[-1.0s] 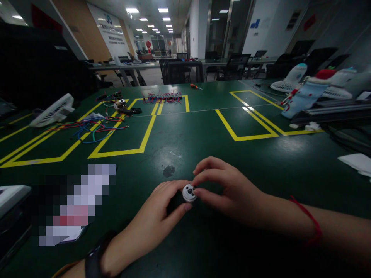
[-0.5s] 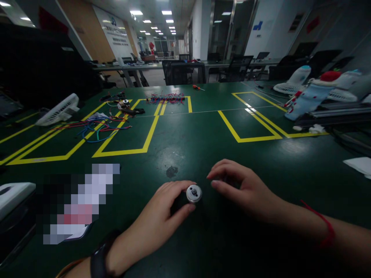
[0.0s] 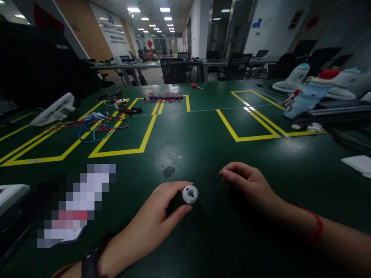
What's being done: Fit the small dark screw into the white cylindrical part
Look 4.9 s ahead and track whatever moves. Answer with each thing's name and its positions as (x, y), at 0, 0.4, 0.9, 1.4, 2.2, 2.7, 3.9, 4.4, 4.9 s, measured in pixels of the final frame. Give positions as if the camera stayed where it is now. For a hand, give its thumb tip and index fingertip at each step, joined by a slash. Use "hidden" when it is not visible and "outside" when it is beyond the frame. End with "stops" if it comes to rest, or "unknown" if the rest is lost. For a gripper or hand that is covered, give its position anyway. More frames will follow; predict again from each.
small dark screw: (190, 192) (190, 192) (190, 187) (210, 199) (212, 200) (207, 187) (190, 193) stops
right hand: (222, 172)/(221, 175) (215, 186)/(213, 187) (195, 192)/(193, 189) (216, 204)/(210, 201) (226, 176)/(224, 178) (210, 193)/(206, 189) (226, 170)/(224, 173) (217, 182)/(214, 184) (195, 193)/(190, 192)

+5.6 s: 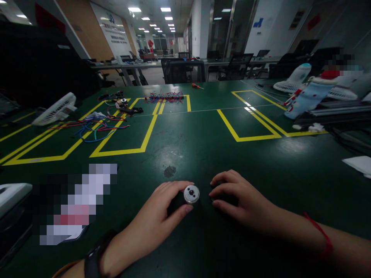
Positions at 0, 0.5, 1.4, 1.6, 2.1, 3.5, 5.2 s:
small dark screw: (212, 200) (213, 199) (191, 191) (192, 192) (192, 192) (210, 199) (191, 190)
right hand: (217, 203)/(210, 199) (234, 162)/(231, 170) (194, 196)/(191, 191) (196, 196)/(192, 186) (223, 159)/(220, 167) (216, 204)/(210, 201) (195, 199)/(191, 190)

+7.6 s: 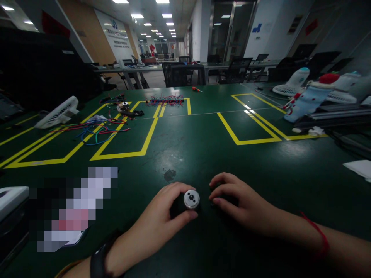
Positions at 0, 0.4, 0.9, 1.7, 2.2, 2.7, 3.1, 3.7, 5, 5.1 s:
small dark screw: (211, 201) (212, 205) (212, 205) (191, 197) (192, 197) (192, 197) (192, 197) (210, 203) stops
right hand: (217, 202)/(211, 202) (228, 169)/(223, 174) (221, 186)/(217, 187) (194, 202)/(189, 196) (224, 174)/(221, 180) (220, 181)/(218, 187) (200, 205)/(191, 197) (215, 206)/(208, 202) (217, 208)/(212, 201) (216, 205)/(212, 201)

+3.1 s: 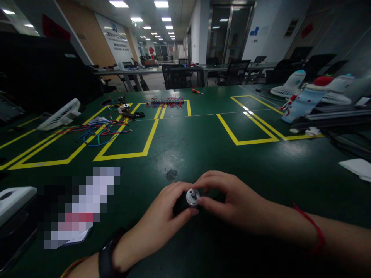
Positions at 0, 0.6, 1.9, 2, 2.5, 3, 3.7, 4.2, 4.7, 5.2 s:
small dark screw: (193, 195) (211, 201) (212, 202) (212, 200) (194, 193) (194, 195) (194, 195) (194, 195) (211, 198) (213, 202)
right hand: (202, 202)/(193, 195) (216, 204)/(209, 200) (218, 206)/(213, 199) (217, 203)/(213, 199) (196, 198)/(193, 195) (224, 171)/(222, 173) (227, 170)/(226, 173) (200, 200)/(197, 192) (215, 200)/(212, 197) (218, 207)/(213, 200)

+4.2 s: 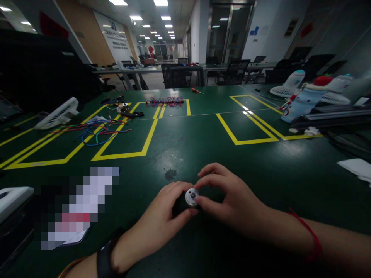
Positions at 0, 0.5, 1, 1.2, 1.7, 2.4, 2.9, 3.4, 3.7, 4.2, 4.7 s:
small dark screw: (192, 195) (211, 198) (213, 202) (214, 202) (214, 202) (193, 195) (193, 196) (193, 196) (193, 196) (196, 189) (215, 204)
right hand: (200, 200)/(196, 192) (214, 200)/(212, 197) (218, 207)/(212, 200) (225, 180)/(222, 179) (223, 188)/(220, 183) (196, 200)/(192, 196) (223, 178)/(220, 180) (231, 171)/(227, 178) (218, 189)/(215, 191) (200, 195)/(198, 190) (219, 208)/(215, 204)

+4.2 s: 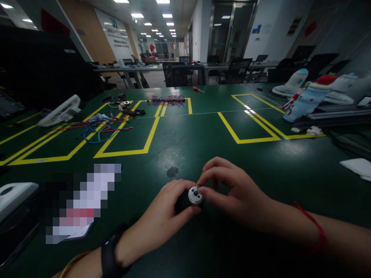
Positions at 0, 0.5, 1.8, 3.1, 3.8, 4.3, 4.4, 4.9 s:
small dark screw: (198, 186) (216, 201) (205, 194) (195, 194) (197, 193) (216, 196) (217, 198) (218, 200)
right hand: (202, 192)/(201, 187) (221, 205)/(216, 202) (212, 200)/(206, 193) (228, 173)/(227, 177) (201, 198)/(198, 195) (221, 198)/(218, 196) (223, 202)/(219, 200) (227, 189)/(225, 185)

